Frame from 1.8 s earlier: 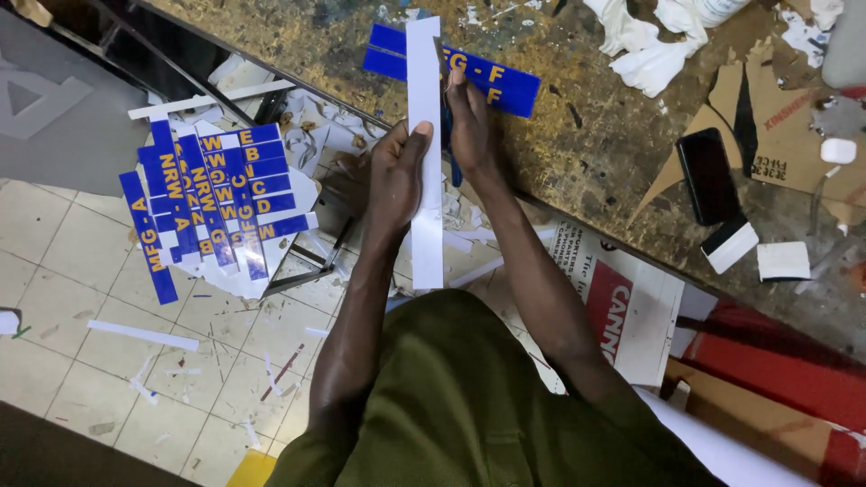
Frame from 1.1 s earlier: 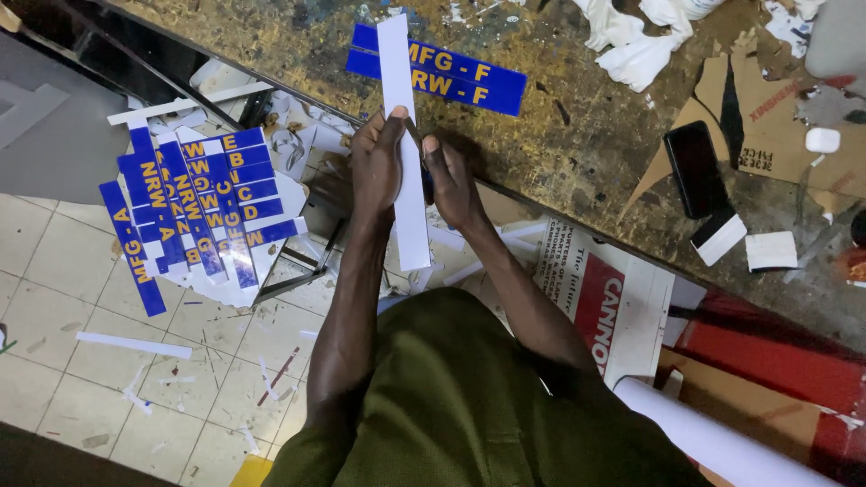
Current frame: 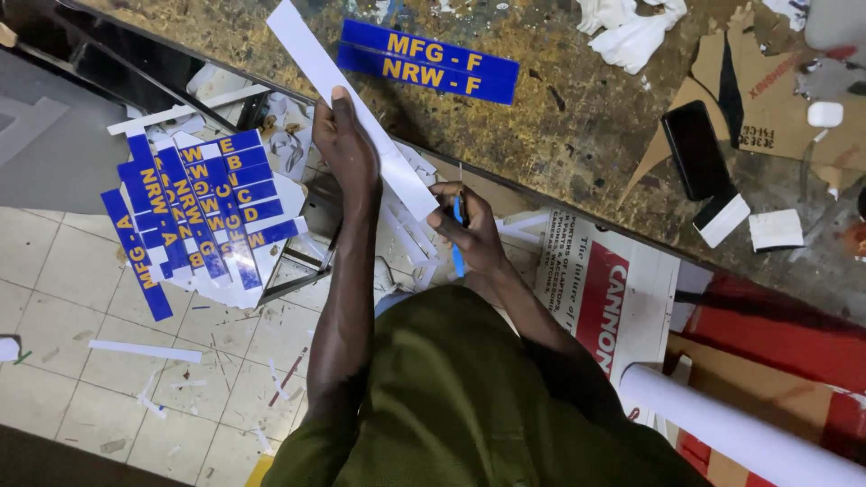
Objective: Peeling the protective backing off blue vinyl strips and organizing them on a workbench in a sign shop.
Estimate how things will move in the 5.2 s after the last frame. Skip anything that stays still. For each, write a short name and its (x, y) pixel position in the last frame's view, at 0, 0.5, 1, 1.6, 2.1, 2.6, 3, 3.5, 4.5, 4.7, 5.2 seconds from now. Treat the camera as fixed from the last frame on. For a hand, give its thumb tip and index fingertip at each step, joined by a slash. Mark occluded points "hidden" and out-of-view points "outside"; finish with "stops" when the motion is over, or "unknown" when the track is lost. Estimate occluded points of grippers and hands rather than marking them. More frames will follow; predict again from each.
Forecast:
blue MFG - D sign strip: (355, 112) (311, 130) (309, 157) (308, 162) (327, 169) (333, 167) (334, 167) (336, 167) (346, 162) stops
blue utility knife: (459, 223) (452, 212) (454, 204) (474, 190) (450, 206) stops
left hand: (338, 92)/(352, 99) (382, 142)/(376, 122) (389, 156)/(401, 124) (358, 158)/(363, 150) (404, 187)/(385, 158) (408, 191)/(386, 163) (407, 192)/(386, 164) (407, 192)/(386, 165) (413, 188)/(397, 160) stops
right hand: (433, 217)/(430, 192) (438, 191)/(420, 186) (427, 180)/(423, 177) (504, 153)/(475, 146) (466, 179)/(452, 188) (460, 186)/(447, 196) (462, 186)/(448, 197) (462, 187)/(448, 198) (467, 184)/(454, 198) stops

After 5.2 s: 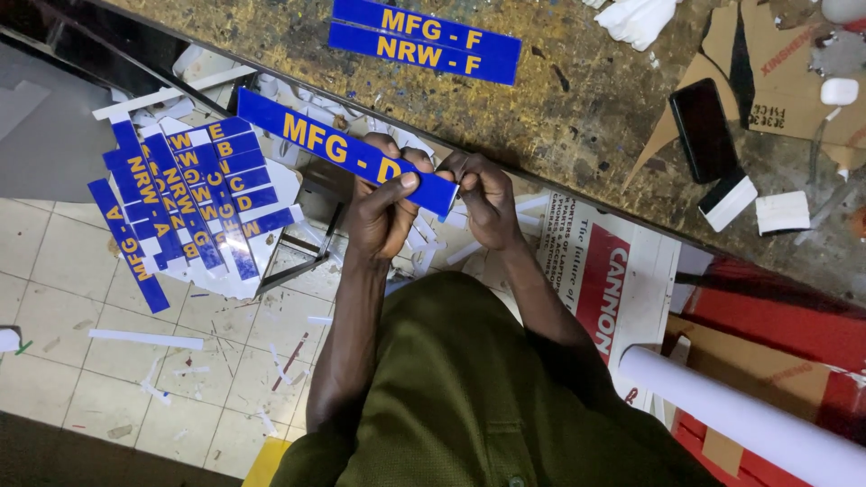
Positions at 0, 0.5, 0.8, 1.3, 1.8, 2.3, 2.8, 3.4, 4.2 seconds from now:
blue MFG - D sign strip: (346, 152) (347, 153) (343, 152) (344, 148) (346, 149) (339, 143) (298, 141) (296, 152) (315, 157)
blue utility knife: (452, 200) (452, 202) (455, 197) (458, 192) (458, 196) (448, 217) (498, 226) (483, 213) (485, 192)
left hand: (416, 177)/(397, 149) (415, 179)/(396, 151) (415, 176)/(394, 151) (416, 165)/(400, 141) (421, 155)/(400, 133) (407, 140)/(386, 122) (363, 130)/(339, 117) (362, 144)/(340, 129) (409, 158)/(393, 144)
right hand: (471, 174)/(460, 190) (469, 175)/(457, 191) (468, 172)/(455, 184) (476, 161)/(458, 169) (479, 153)/(459, 169) (443, 184)/(437, 199) (487, 220)/(459, 165) (462, 172)/(452, 160) (484, 144)/(465, 167)

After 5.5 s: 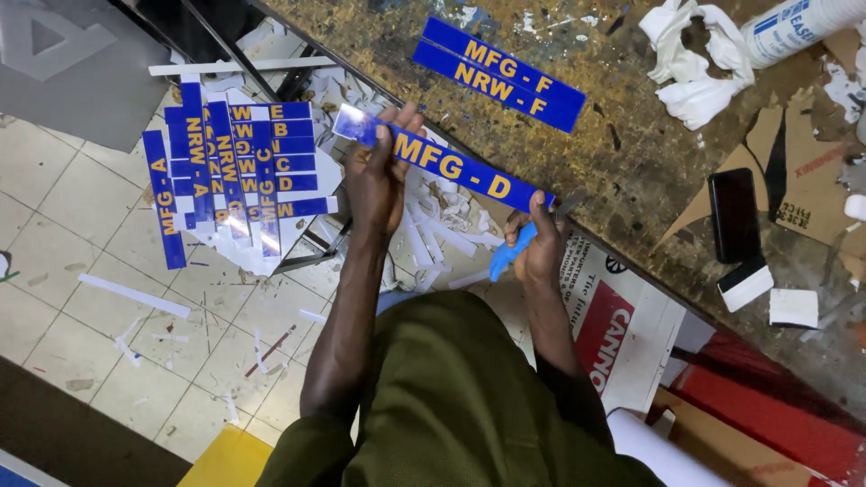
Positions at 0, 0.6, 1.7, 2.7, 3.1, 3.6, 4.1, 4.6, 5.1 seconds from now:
blue MFG - D sign strip: (444, 162) (443, 163) (444, 167) (465, 206) (468, 152) (431, 119) (454, 104) (448, 101) (423, 94)
blue utility knife: (525, 238) (521, 244) (526, 240) (560, 227) (534, 195) (469, 232) (469, 221) (465, 223) (485, 254)
left hand: (382, 128)/(397, 110) (426, 147)/(425, 130) (374, 123)/(371, 123) (439, 208)/(442, 174) (447, 198)/(439, 207) (427, 151)/(442, 169) (452, 129)/(461, 153) (446, 126)/(451, 149) (420, 112)/(431, 134)
right hand: (538, 195)/(515, 225) (533, 211)/(505, 236) (537, 204)/(513, 233) (550, 191)/(539, 228) (542, 146)/(541, 139) (479, 199)/(478, 205) (478, 182)/(461, 207) (471, 187)/(457, 211) (497, 226)/(481, 238)

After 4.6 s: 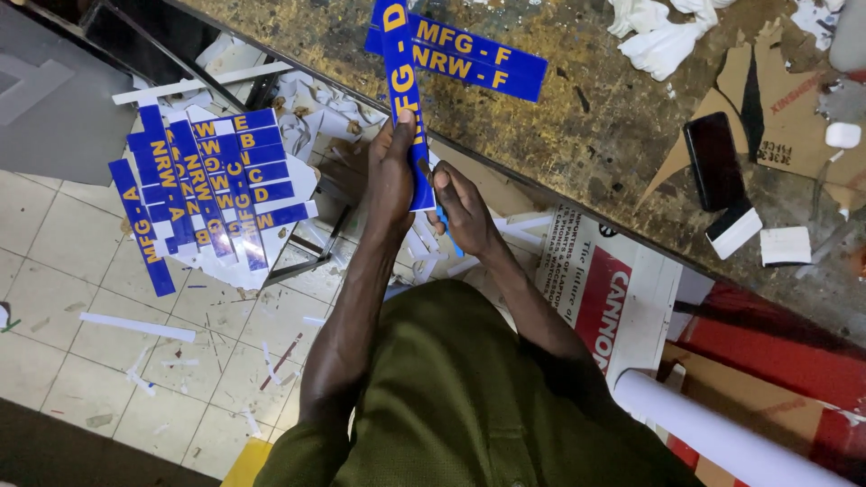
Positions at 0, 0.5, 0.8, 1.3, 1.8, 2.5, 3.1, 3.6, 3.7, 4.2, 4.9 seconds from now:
blue MFG - D sign strip: (405, 89) (377, 85) (367, 84) (336, 106) (326, 149) (350, 158) (347, 158) (353, 155) (353, 156) (363, 154) (378, 154)
blue utility knife: (441, 211) (466, 239) (472, 218) (484, 204) (464, 182) (476, 190) hidden hidden hidden hidden (504, 149)
left hand: (406, 114)/(416, 138) (377, 104)/(393, 126) (377, 101)/(395, 121) (443, 152)/(434, 137) (426, 143)/(412, 133) (447, 153)/(431, 139) (457, 152)/(440, 141) (458, 152)/(443, 140) (460, 151)/(443, 141) (467, 152)/(450, 140) (469, 160)/(458, 148)
right hand: (442, 174)/(432, 200) (474, 210)/(461, 224) (443, 201)/(442, 179) (467, 181)/(468, 152) (454, 184)/(448, 173) (466, 164)/(467, 142) (465, 161)/(470, 142) (468, 159)/(472, 140) (467, 160)/(473, 139) (474, 152)/(489, 129) (470, 153)/(498, 121)

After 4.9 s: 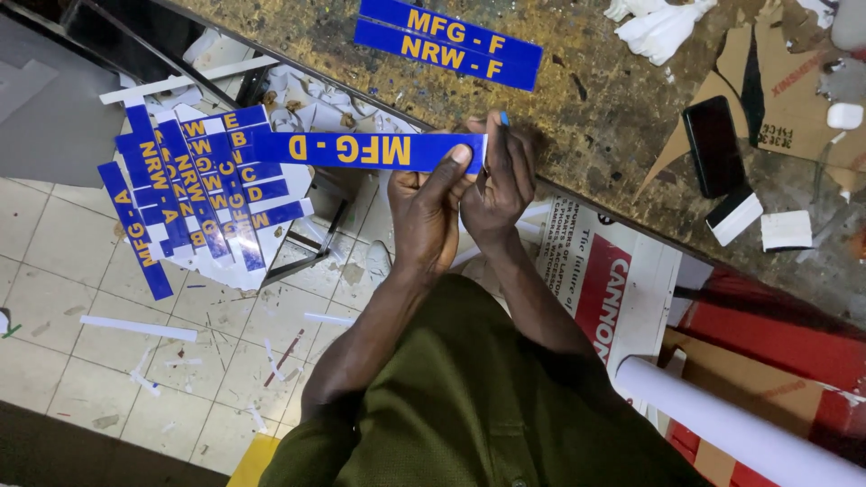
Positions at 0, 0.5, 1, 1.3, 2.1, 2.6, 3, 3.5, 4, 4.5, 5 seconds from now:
blue MFG - D sign strip: (369, 150) (376, 153) (372, 149) (356, 153) (365, 170) (360, 172) (359, 170) (350, 169) (327, 162) (327, 160) (388, 178)
blue utility knife: (498, 142) (496, 146) (493, 151) (486, 144) (497, 140) (494, 144) (490, 145) (492, 153) (504, 195) (499, 191) (509, 177)
left hand: (463, 154)/(451, 141) (465, 160)/(455, 146) (462, 162)/(451, 146) (459, 156)/(443, 134) (462, 160)/(441, 149) (463, 159)/(436, 151) (457, 162)/(435, 154) (470, 153)/(442, 141) (453, 153)/(426, 138) (441, 152)/(422, 139) (462, 189)/(463, 189)
right hand: (464, 146)/(491, 113) (476, 136)/(499, 102) (465, 149)/(495, 114) (466, 155)/(483, 127) (462, 156)/(489, 113) (460, 161)/(489, 110) (457, 152)/(488, 104) (471, 146)/(496, 93) (494, 152)/(485, 138) (470, 184)/(491, 122) (524, 150)/(503, 140)

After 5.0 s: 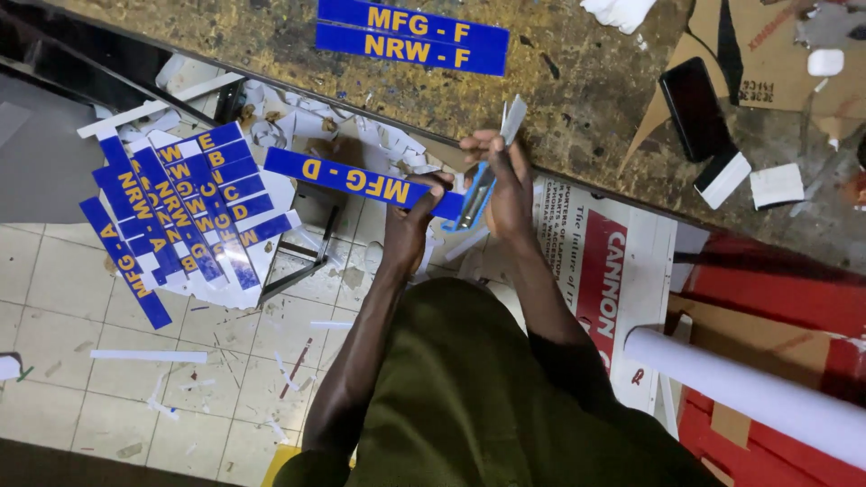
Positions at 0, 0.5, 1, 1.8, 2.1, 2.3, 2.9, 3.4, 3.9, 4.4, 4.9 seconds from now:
blue MFG - D sign strip: (365, 184) (291, 194) (247, 178) (256, 190) (293, 183) (298, 174) (335, 147) (345, 128) (360, 158) (363, 149) (361, 159)
blue utility knife: (487, 169) (460, 166) (410, 167) (415, 162) (467, 176) (507, 178) (486, 187) (482, 194) (500, 190) (495, 189) (499, 177)
left hand: (442, 186)/(442, 186) (391, 145)/(387, 160) (336, 133)/(333, 148) (337, 139)/(338, 156) (395, 153)/(392, 160) (408, 159)/(406, 172) (441, 163)/(439, 174) (462, 191)/(460, 170) (398, 183)/(391, 149) (429, 159)/(435, 138) (323, 145)/(325, 132)
right hand: (498, 140)/(477, 132) (485, 143)/(466, 137) (557, 141)/(536, 148) (441, 193)/(434, 166) (472, 167)/(447, 160) (503, 150)/(491, 161) (455, 176)/(457, 161) (456, 176)/(456, 166) (468, 177)/(471, 155) (470, 174)/(474, 165) (470, 162)/(483, 160)

